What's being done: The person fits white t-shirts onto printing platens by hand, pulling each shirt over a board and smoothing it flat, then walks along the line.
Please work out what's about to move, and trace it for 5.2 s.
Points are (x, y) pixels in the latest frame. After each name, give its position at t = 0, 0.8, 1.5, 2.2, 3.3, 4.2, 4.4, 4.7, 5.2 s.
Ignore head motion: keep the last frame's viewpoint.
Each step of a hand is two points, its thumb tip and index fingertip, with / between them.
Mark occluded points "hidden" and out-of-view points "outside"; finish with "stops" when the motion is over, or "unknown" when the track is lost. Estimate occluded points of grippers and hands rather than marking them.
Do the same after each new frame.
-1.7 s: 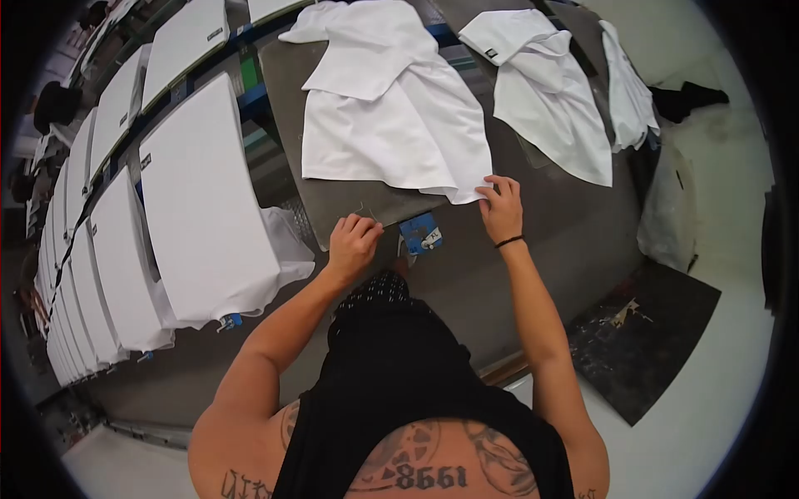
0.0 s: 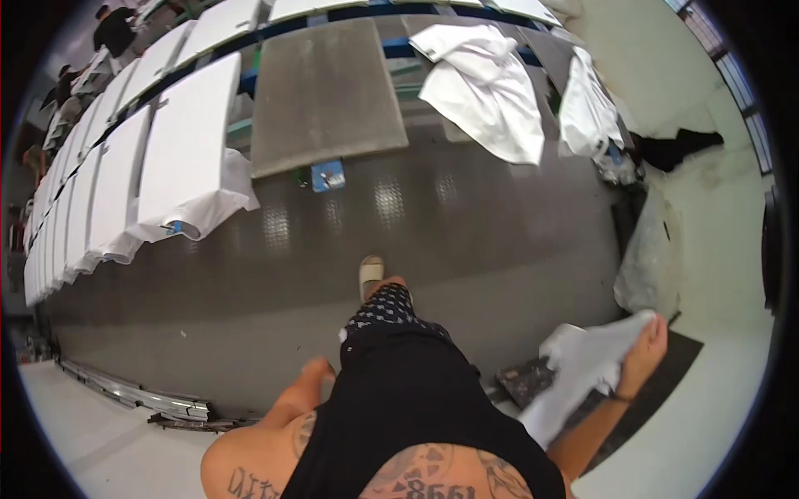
white t-shirt with black label: (581, 368) (343, 314) (311, 297) (334, 211) (327, 100) (321, 99) (315, 87) (320, 88) (323, 86)
left hand: (333, 365)/(326, 355) (250, 277)/(252, 273) (216, 292)/(219, 288) (259, 226)/(264, 220) (249, 42)/(255, 39) (249, 192)/(246, 193) (251, 161)/(244, 159) (262, 60)/(258, 64) (255, 44)/(254, 48)
right hand: (652, 320)/(646, 317) (475, 343)/(458, 334) (460, 271)/(458, 265) (413, 195)/(407, 187) (381, 19)/(382, 19) (422, 156)/(424, 154) (414, 129)/(419, 121) (385, 40)/(388, 43) (380, 16)/(383, 19)

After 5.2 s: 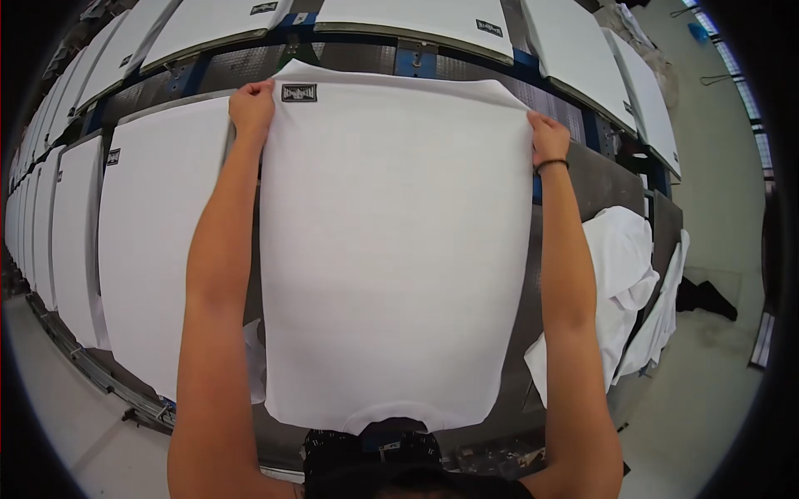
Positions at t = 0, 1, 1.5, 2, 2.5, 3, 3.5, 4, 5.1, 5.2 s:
white t-shirt with black label: (393, 243) (391, 317) (394, 294) (396, 247) (387, 233) (388, 288) (390, 293) (395, 273) (393, 307) (392, 314)
left hand: (273, 79)/(271, 86) (271, 408)/(278, 408) (262, 393)/(262, 391) (294, 91)/(285, 101) (288, 59)/(280, 70) (241, 220)/(237, 205) (261, 398)/(269, 396) (261, 379)/(266, 378) (270, 416)/(271, 418) (270, 422)/(271, 424)
right hand: (528, 113)/(527, 114) (491, 406)/(484, 405) (489, 402)/(487, 402) (531, 135)/(520, 144) (521, 106)/(528, 111) (531, 248)/(536, 231) (488, 405)/(482, 403) (493, 394)/(491, 396) (492, 421)/(492, 420) (489, 428)/(490, 427)

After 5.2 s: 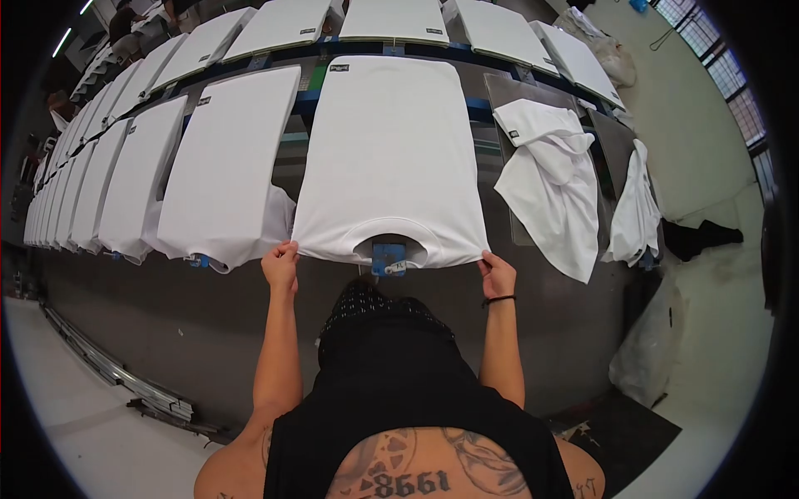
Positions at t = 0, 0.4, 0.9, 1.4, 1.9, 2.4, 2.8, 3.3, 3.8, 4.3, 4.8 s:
left hand: (294, 242)/(294, 247) (292, 259)/(292, 263) (303, 260)/(302, 264) (310, 215)/(303, 212) (308, 213)/(309, 215) (328, 74)/(330, 79) (324, 67)/(321, 71) (430, 98)/(438, 85) (388, 109)/(398, 94) (421, 226)/(430, 203) (526, 180)/(531, 176)
right hand: (486, 251)/(486, 251) (484, 268)/(484, 267) (469, 267)/(470, 271) (472, 219)/(477, 218) (472, 220)/(469, 221) (459, 85)/(457, 94) (459, 71)/(463, 78) (440, 162)/(466, 147) (452, 241)/(482, 226) (572, 301)/(587, 294) (634, 233)/(631, 226)

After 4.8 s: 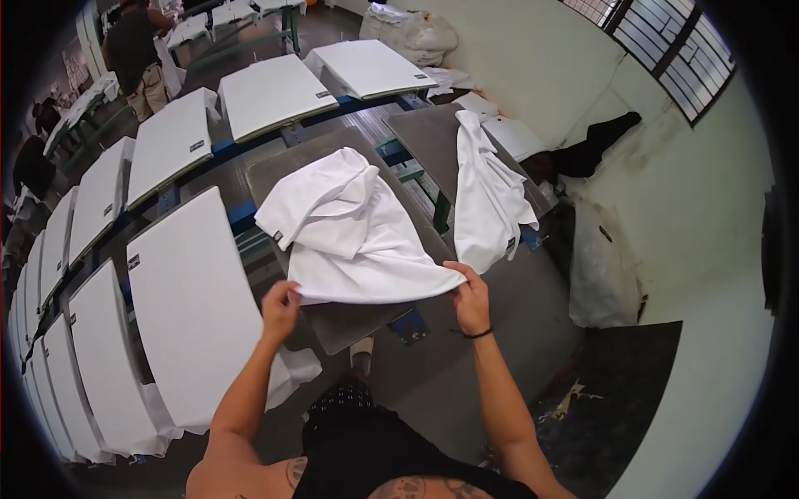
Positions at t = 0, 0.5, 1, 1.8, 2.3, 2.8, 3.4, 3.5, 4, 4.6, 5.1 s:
white t-shirt with black label: (350, 235) (386, 187) (567, 99) (610, 333) (430, 383) (412, 329) (402, 327) (400, 328) (410, 323) stops
left hand: (296, 293)/(298, 286) (270, 165)/(283, 157) (506, 9)/outside (601, 366)/(602, 351) (374, 427)/(358, 418) (349, 369)/(337, 362) (312, 312)/(303, 313) (303, 287)/(295, 287) (370, 278)/(365, 271) (363, 267)/(362, 262) (397, 237)/(394, 237)
right hand: (457, 273)/(448, 269) (517, 155)/(515, 151) (697, 125)/(696, 112) (706, 284)/(701, 282) (507, 337)/(496, 324) (475, 262)/(467, 244) (444, 239)/(443, 235) (434, 230)/(433, 225) (407, 240)/(406, 239) (447, 258)/(448, 243) (442, 260)/(447, 238)

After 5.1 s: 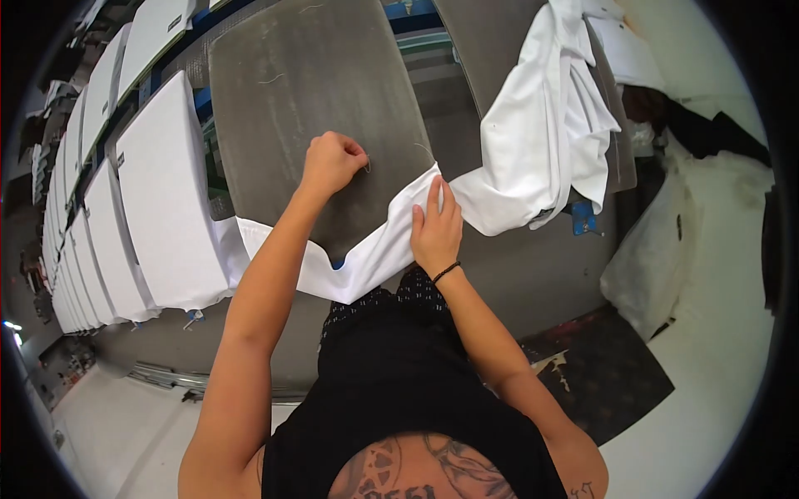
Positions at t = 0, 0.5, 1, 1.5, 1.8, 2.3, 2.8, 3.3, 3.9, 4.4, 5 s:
white t-shirt with black label: (356, 268) (356, 268) (356, 268) (356, 268) (347, 275) (343, 278) (328, 282) (306, 229) (304, 240) (307, 119) (286, 117)
left hand: (360, 157)/(359, 153) (370, 154)/(361, 150) (352, 161)/(341, 165) (292, 411)/(286, 402) (256, 282)/(236, 262) (250, 235)/(243, 224) (238, 232)/(233, 233) (209, 192)/(211, 190) (224, 238)/(223, 230) (189, 53)/(188, 54) (214, 119)/(211, 115)
right hand: (419, 207)/(439, 178) (422, 208)/(445, 177) (423, 208)/(446, 177) (420, 209)/(443, 177) (425, 179)/(443, 160) (431, 154)/(435, 157) (429, 173)/(433, 165) (431, 79)/(425, 90) (431, 165)/(444, 160) outside (372, 43)/(374, 38)

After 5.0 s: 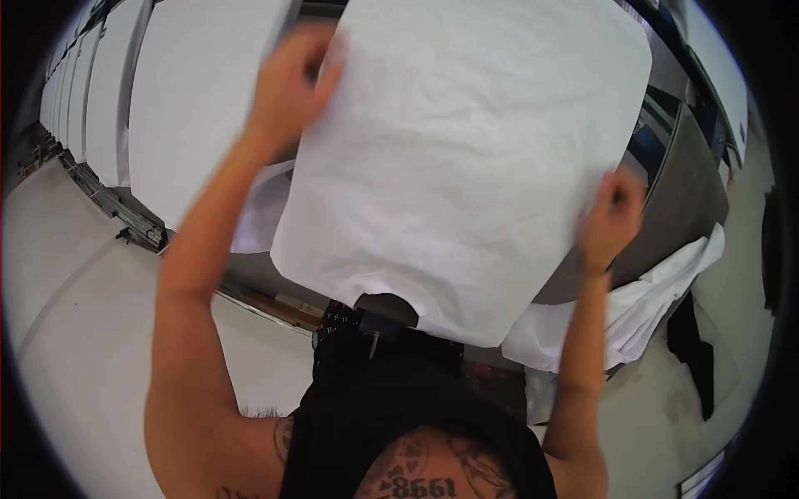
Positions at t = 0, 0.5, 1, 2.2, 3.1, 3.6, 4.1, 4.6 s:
white t-shirt with black label: (456, 162) (431, 187) (435, 197) (457, 196) (420, 278) (428, 232) (443, 193) (436, 217)
left hand: (341, 56)/(340, 43) (277, 250)/(282, 240) (266, 255)/(261, 245) (277, 267)/(282, 258) (271, 276)/(269, 273) (283, 265)/(282, 263) (295, 251)/(294, 250) (292, 254)/(279, 235)
right hand: (608, 176)/(614, 171) (500, 331)/(498, 323) (521, 326)/(529, 323) (496, 339)/(498, 332) (488, 355)/(493, 354) (485, 332)/(485, 332) (486, 316)/(485, 319) (503, 321)/(509, 314)

